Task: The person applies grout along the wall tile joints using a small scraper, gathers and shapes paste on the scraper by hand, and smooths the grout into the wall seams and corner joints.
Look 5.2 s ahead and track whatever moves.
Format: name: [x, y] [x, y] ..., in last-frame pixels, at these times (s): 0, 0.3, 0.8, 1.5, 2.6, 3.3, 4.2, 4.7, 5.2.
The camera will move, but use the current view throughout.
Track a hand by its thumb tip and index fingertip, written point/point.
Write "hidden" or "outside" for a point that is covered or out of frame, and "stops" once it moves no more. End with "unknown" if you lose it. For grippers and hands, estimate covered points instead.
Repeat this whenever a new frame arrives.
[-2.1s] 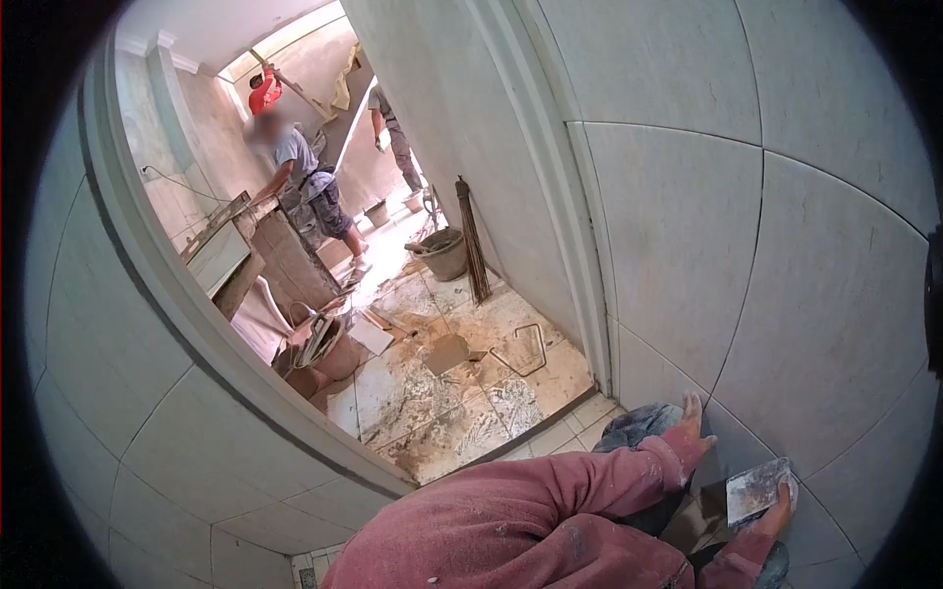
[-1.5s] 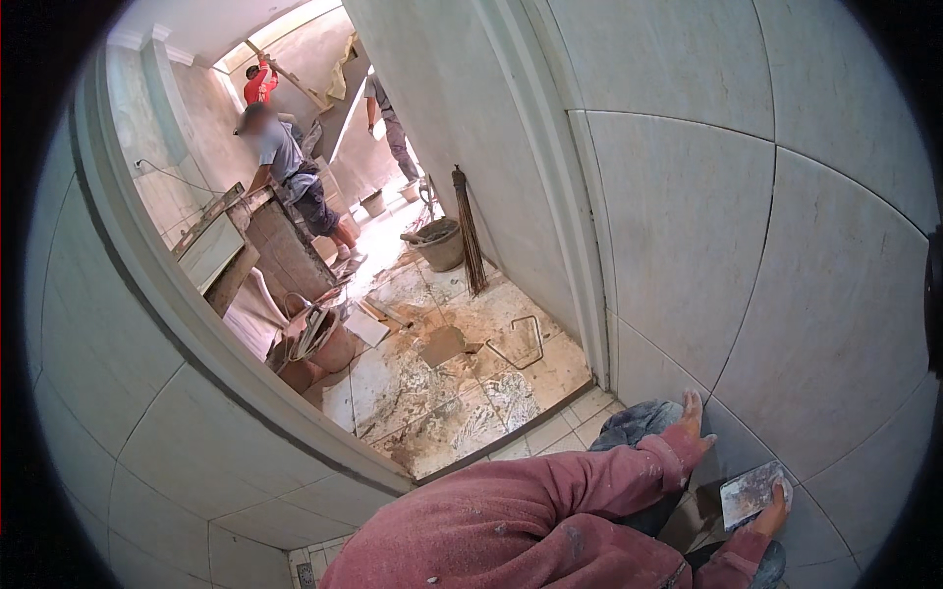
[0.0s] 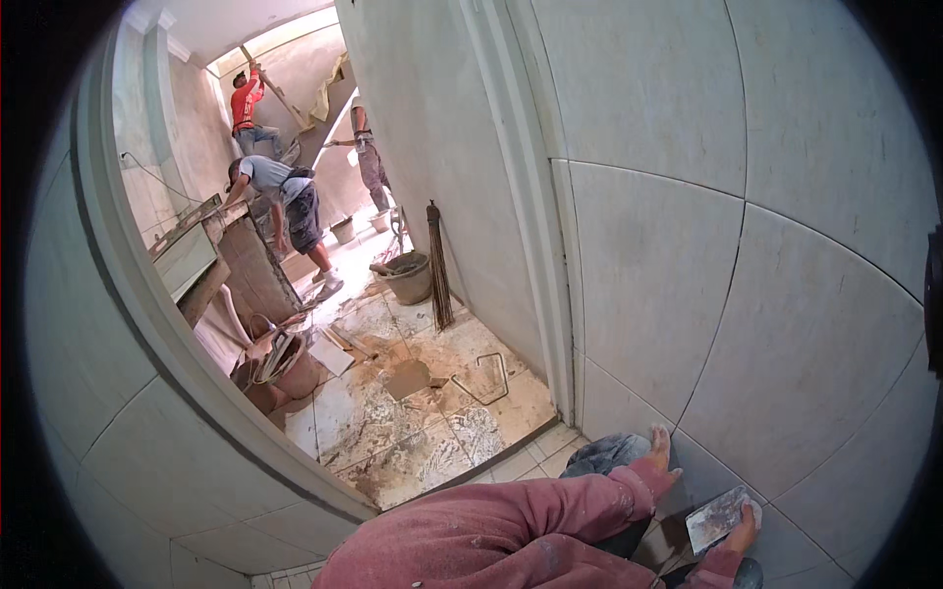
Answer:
flat metal scraper: [718, 520] [718, 519] [692, 524] [697, 529] [691, 494] [699, 511] [702, 517] [711, 516] [720, 513]
left hand: [676, 470]/[661, 427] [675, 467]/[661, 425] [685, 495]/[682, 495] [699, 531]/[704, 524] [690, 538]/[694, 533] [673, 540]/[684, 528] [672, 543]/[680, 534] stops
right hand: [747, 501]/[744, 497] [748, 500]/[744, 497] [723, 511]/[719, 509] [722, 501]/[721, 498] [691, 485]/[694, 485] [703, 499]/[708, 490] [706, 506]/[707, 502] [722, 495]/[723, 492] [733, 490]/[734, 487]

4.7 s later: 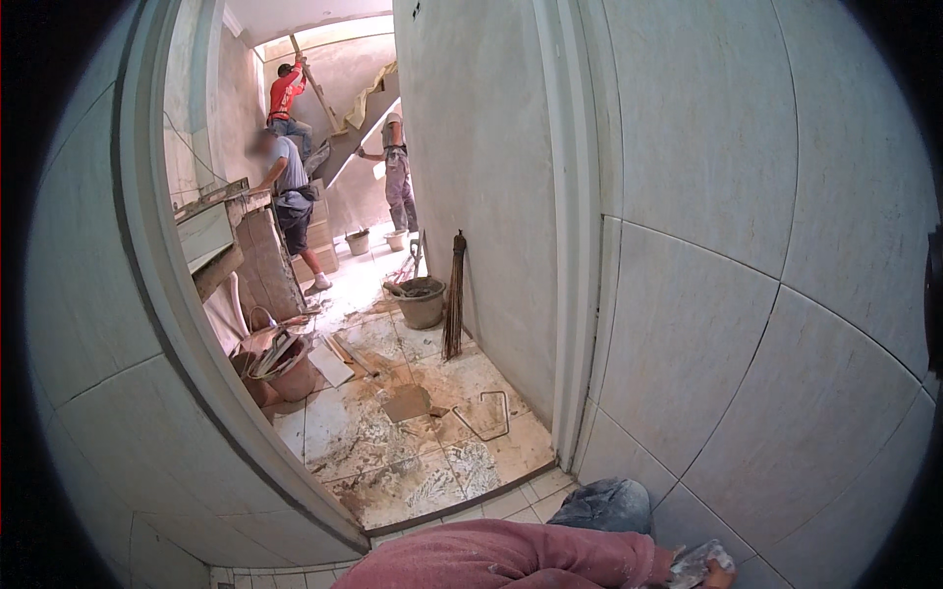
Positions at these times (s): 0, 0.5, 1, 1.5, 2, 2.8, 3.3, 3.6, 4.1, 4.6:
flat metal scraper: [695, 565] [704, 563] [698, 569] [704, 570] [699, 571] [696, 566] [694, 563] [695, 564] [693, 556] [655, 524]
left hand: [661, 586]/[666, 579] [659, 582]/[662, 577] outside/[661, 586] [692, 564]/[694, 560] [845, 415]/[856, 372] [555, 321]/[550, 300] [794, 467]/[813, 432] [819, 504]/[845, 470] [726, 502]/[725, 494] [649, 518]/[639, 522]
right hand: [708, 547]/[708, 545] [718, 543]/[719, 541] [715, 559]/[718, 554] [724, 560]/[733, 556] [724, 556]/[728, 553] [705, 547]/[711, 542] [706, 554]/[711, 549] [708, 552]/[712, 547] [718, 553]/[720, 551] [679, 520]/[684, 521]

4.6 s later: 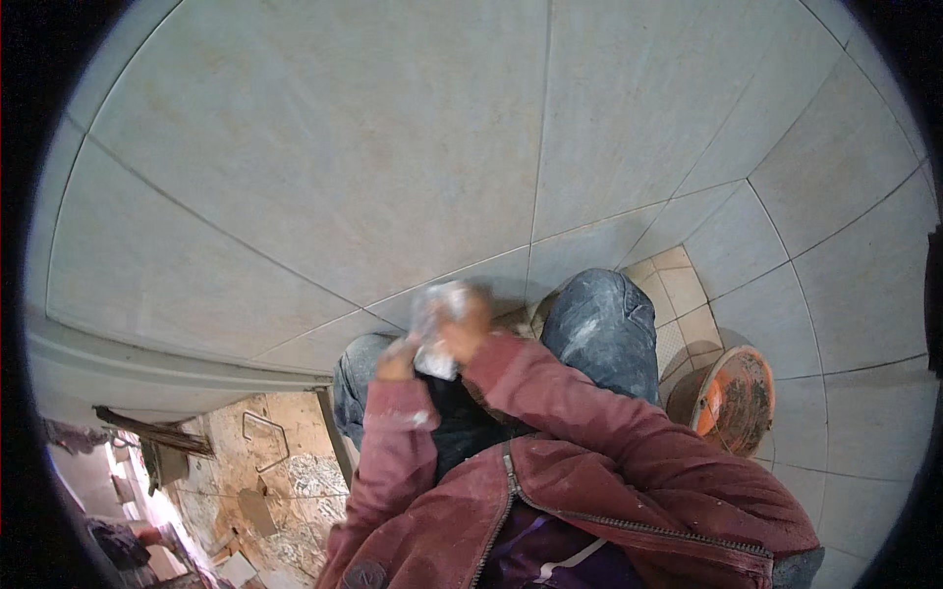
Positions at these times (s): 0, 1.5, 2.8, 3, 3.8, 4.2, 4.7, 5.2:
flat metal scraper: [438, 328] [591, 275] [547, 280] [577, 266] [649, 238] [621, 247] [654, 241] [648, 235]
left hand: [427, 332]/[428, 341] [568, 264]/[570, 257] [532, 277]/[540, 265] [554, 263]/[566, 256] [643, 230]/[639, 235] [614, 247]/[616, 240] [641, 230]/[642, 230] [629, 232]/[636, 229]
right hand: [447, 299]/[453, 291] [600, 244]/[605, 237] [559, 254]/[570, 235] [590, 241]/[597, 228] [664, 217]/[672, 210] [630, 226]/[638, 211] [664, 219]/[669, 214] [657, 217]/[667, 201]

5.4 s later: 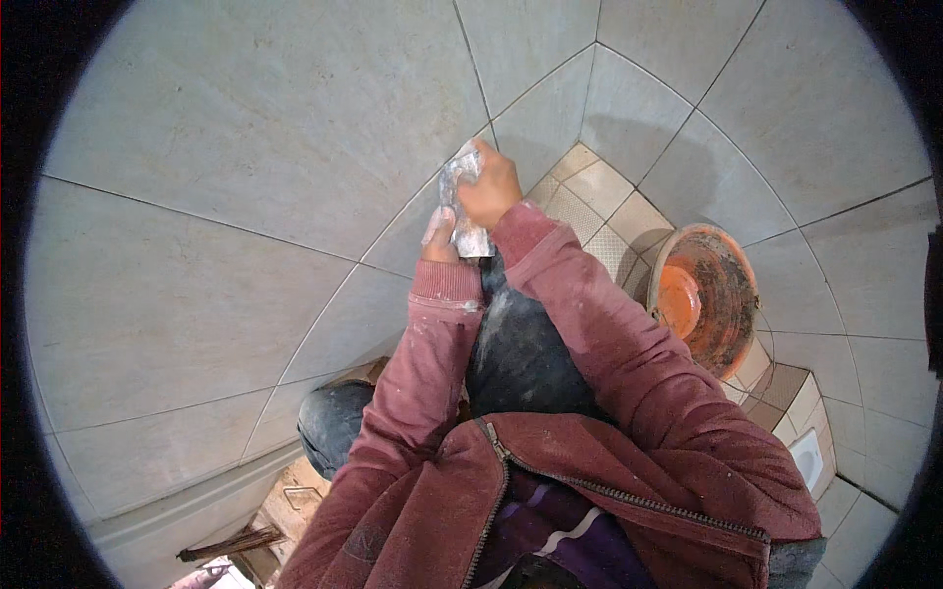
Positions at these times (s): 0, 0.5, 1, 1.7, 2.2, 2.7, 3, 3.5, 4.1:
flat metal scraper: [464, 203] [465, 205] [438, 232] [513, 161] [494, 173] [393, 284] [406, 276] [413, 295] [454, 220]
left hand: [446, 201]/[463, 190] [441, 216]/[459, 208] [417, 242]/[432, 234] [489, 161]/[497, 159] [465, 180]/[477, 176] [376, 293]/[391, 276] [386, 293]/[402, 283] [397, 309]/[414, 308] [439, 230]/[448, 215]
right hand: [470, 166]/[476, 139] [457, 177]/[459, 157] [437, 201]/[440, 188] [513, 130]/[520, 121] [494, 143]/[500, 126] [397, 252]/[406, 217] [398, 244]/[404, 214] [405, 262]/[408, 246] [451, 186]/[464, 152]

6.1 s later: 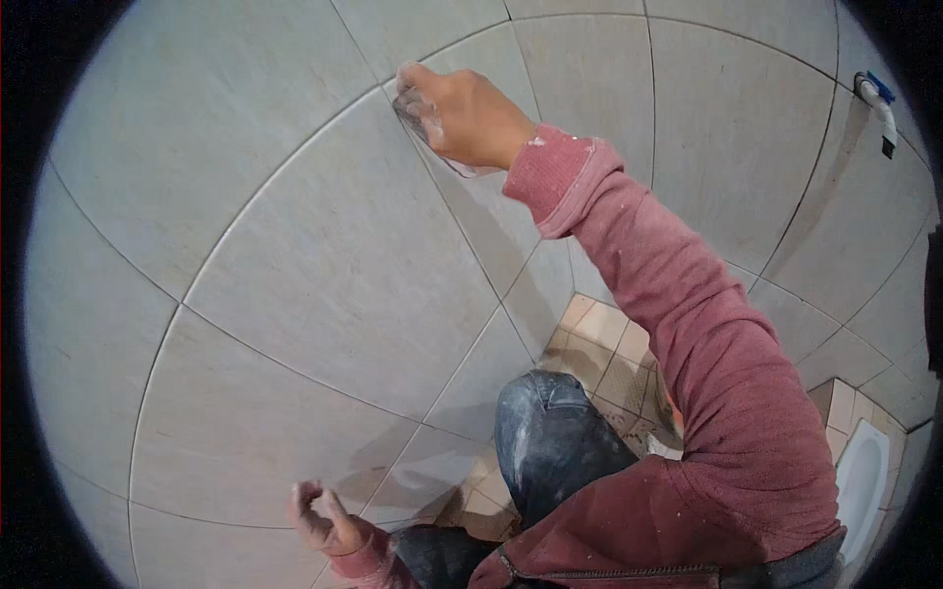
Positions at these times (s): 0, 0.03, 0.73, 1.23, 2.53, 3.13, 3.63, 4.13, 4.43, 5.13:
flat metal scraper: [436, 138] [437, 145] [436, 143] hidden [435, 151] [430, 141] [370, 175] [399, 44] [425, 135] [467, 203]
left hand: [336, 492]/[306, 479] [325, 495]/[294, 483] [264, 301]/[255, 257] [282, 271]/[273, 235] [308, 277]/[295, 234] [307, 283]/[298, 235] [304, 285]/[302, 244] [308, 282]/[297, 240] [310, 282]/[304, 248] [266, 317]/[253, 284]
right hand: [426, 111]/[415, 90] [433, 126]/[418, 103] [425, 125]/[414, 101] [509, 280]/[489, 267] [434, 136]/[411, 112] [434, 133]/[417, 110] [364, 156]/[351, 147] [369, 14]/[366, 7] [433, 138]/[414, 114] [462, 197]/[447, 177]

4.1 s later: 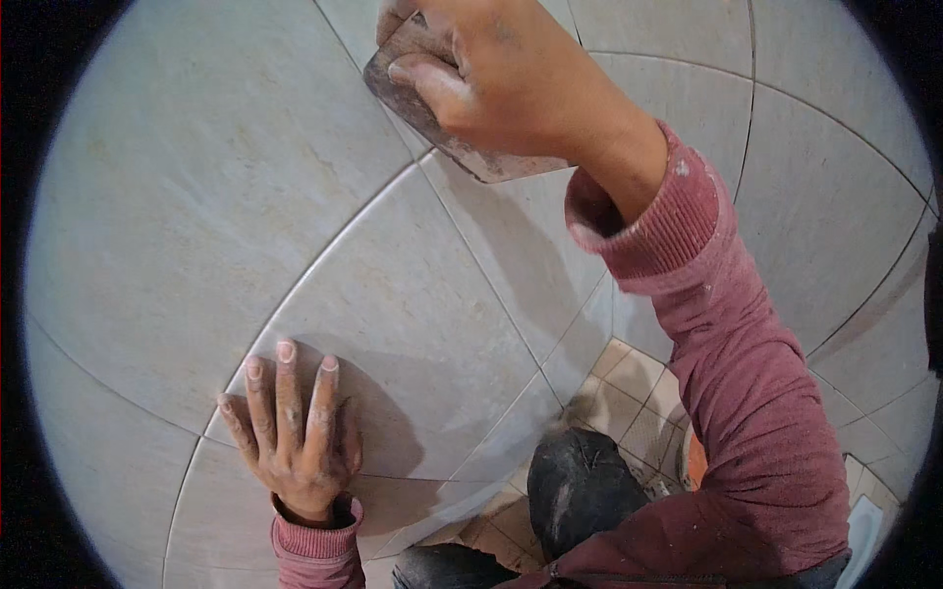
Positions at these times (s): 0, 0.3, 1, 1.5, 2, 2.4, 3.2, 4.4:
flat metal scraper: [449, 118] [480, 235] [523, 305] [526, 302] [528, 299] [552, 361] [548, 345] [552, 329]
left hand: [342, 400]/[325, 360] [344, 399]/[334, 368] [298, 436]/[280, 404] [303, 432]/[293, 402] [298, 446]/[286, 415] [299, 442]/[287, 413] [276, 458]/[260, 432] [525, 320]/[534, 305]
right hand: [399, 65]/[395, 48] [490, 235]/[468, 207] [517, 294]/[503, 277] [562, 373]/[546, 358] [526, 291]/[517, 279] [555, 361]/[542, 347] [550, 342]/[540, 333] [540, 303]/[540, 293]

